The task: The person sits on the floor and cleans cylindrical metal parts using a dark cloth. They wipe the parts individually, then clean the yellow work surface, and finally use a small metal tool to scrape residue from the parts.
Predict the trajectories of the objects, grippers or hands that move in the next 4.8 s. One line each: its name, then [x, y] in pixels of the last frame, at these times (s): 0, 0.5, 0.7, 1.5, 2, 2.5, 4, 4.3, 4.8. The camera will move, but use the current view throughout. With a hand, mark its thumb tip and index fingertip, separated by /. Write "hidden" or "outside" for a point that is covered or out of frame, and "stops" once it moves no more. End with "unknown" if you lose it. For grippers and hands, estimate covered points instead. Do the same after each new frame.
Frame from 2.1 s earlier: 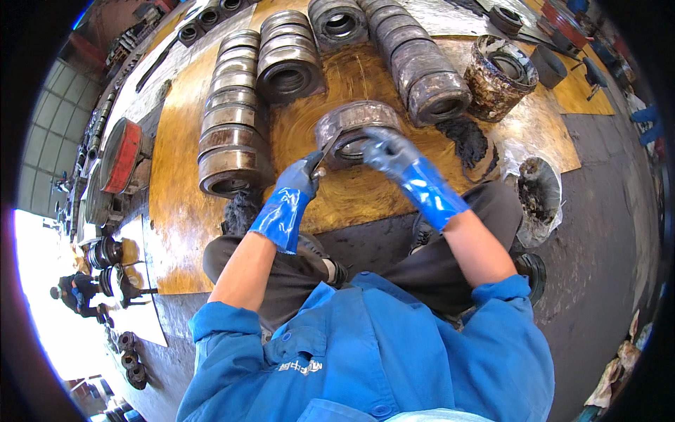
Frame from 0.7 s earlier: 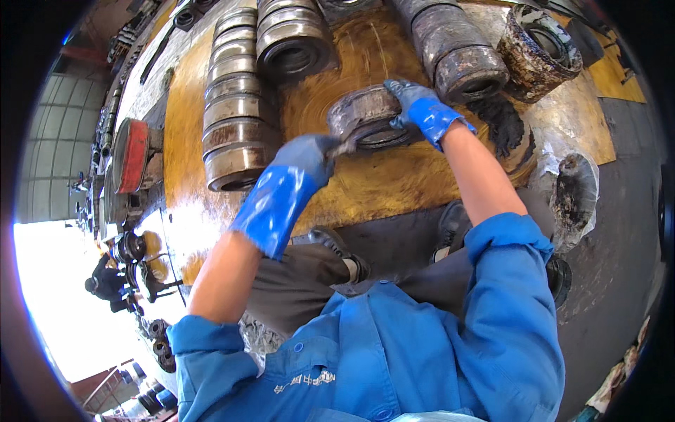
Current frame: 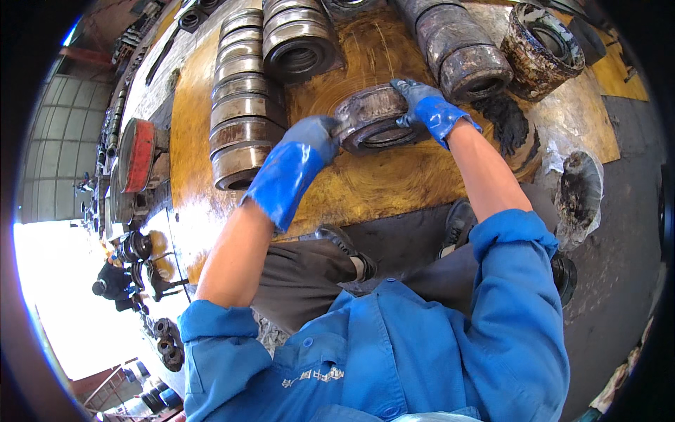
small metal scraper tool: [344, 129] [344, 119] [347, 128] [344, 150] [335, 136] [338, 134] [337, 135] [343, 138] [337, 135]
left hand: [335, 142]/[337, 134] [338, 133]/[338, 129] [336, 137]/[339, 131] [331, 160]/[337, 146] [327, 150]/[336, 135] stops

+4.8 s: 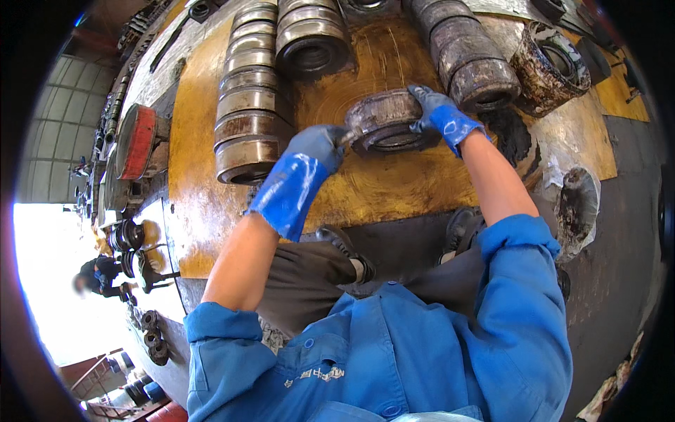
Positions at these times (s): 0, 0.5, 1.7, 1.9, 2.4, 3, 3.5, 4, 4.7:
small metal scraper tool: [350, 136] [346, 134] [355, 133] [357, 135] [355, 139] [335, 135] [342, 148] [331, 134] [326, 142]
left hand: [338, 148]/[346, 135] [340, 146]/[347, 135] [339, 145]/[344, 140] [342, 143]/[351, 130] [343, 148]/[347, 137] [332, 146]/[337, 139] [336, 154]/[341, 141] [328, 144]/[333, 136] [327, 149]/[330, 142]

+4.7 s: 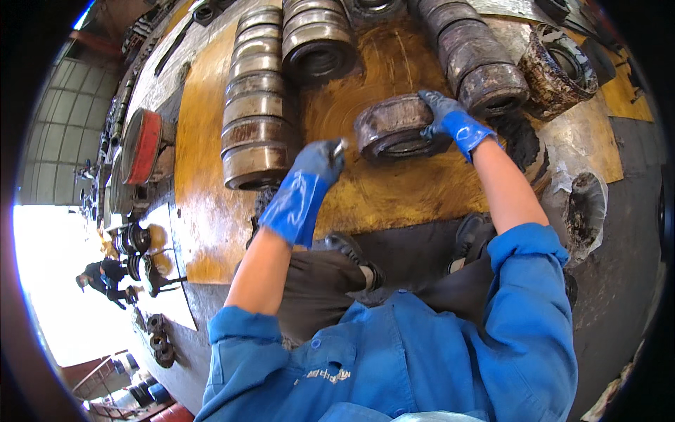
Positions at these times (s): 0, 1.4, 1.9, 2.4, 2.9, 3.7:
small metal scraper tool: [340, 148] [362, 163] [365, 149] [361, 164] [365, 158] [369, 148]
left hand: [340, 155]/[343, 147] [344, 178]/[356, 161] [350, 167]/[356, 153] [345, 171]/[356, 158] [350, 167]/[356, 156] [352, 163]/[361, 150]

